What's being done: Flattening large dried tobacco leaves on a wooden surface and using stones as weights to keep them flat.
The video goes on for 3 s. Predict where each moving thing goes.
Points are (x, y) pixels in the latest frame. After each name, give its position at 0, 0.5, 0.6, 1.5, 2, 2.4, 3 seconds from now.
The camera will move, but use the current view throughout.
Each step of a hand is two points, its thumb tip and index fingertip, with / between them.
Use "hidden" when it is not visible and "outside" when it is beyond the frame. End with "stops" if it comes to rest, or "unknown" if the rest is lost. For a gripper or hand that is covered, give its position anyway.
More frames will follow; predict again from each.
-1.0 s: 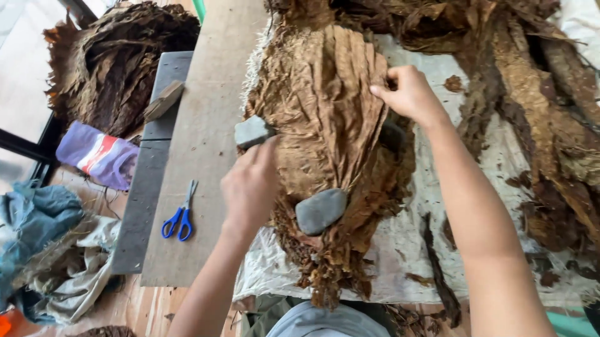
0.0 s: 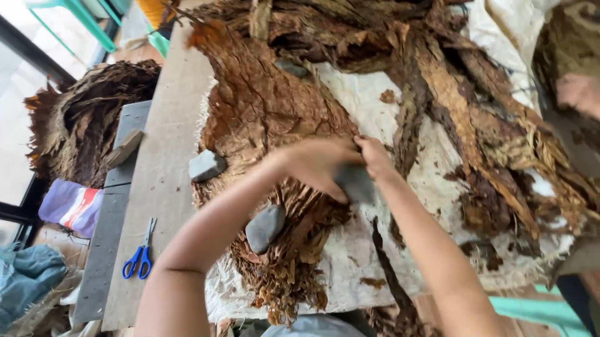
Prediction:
large dried tobacco leaf: (277, 145) (274, 144) (275, 145) (274, 160) (284, 156) (282, 150) (292, 154)
dark gray oblong stone: (354, 183) (304, 162) (306, 163) (340, 176) (340, 176) (340, 176) hidden
dark gray rounded stone: (292, 67) (292, 67) (292, 67) (292, 67) (292, 67) (297, 66) (304, 65)
left hand: (345, 205)/(365, 173) (307, 180)/(298, 149) (308, 180)/(300, 147) (272, 129)/(272, 122) (229, 83)/(226, 80) (223, 59)/(226, 71) (301, 69)/(293, 66)
right hand: (350, 135)/(353, 135) (355, 157)/(359, 161) (353, 157)/(357, 162) (357, 146)/(365, 143) (321, 81)/(324, 83) (285, 56)/(296, 60) (260, 109)/(269, 108)

